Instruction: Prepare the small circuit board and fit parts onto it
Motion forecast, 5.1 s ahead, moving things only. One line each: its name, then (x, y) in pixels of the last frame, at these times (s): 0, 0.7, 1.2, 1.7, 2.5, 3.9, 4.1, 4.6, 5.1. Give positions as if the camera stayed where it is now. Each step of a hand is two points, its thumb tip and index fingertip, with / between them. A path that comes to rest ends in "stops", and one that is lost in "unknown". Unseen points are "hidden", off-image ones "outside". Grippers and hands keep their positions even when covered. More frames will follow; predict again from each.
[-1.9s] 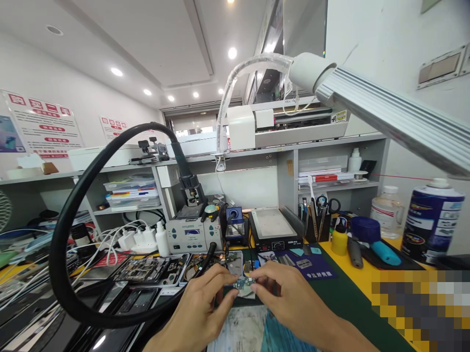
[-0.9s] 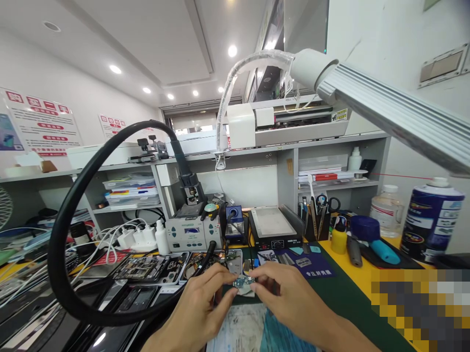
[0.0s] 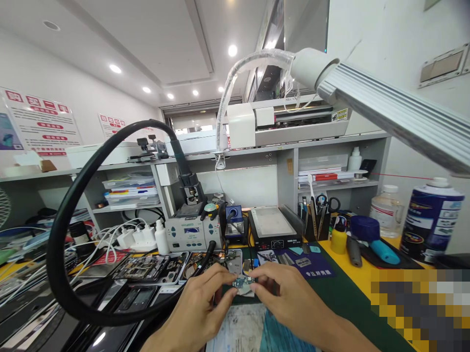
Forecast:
left hand: (233, 289)/(242, 282) (234, 290)/(242, 283) (233, 291)/(242, 282) (233, 292)/(241, 283) (235, 292)/(240, 285) (227, 277)/(231, 282) (228, 278)/(218, 298) (233, 296)/(240, 282) (233, 291)/(240, 284)

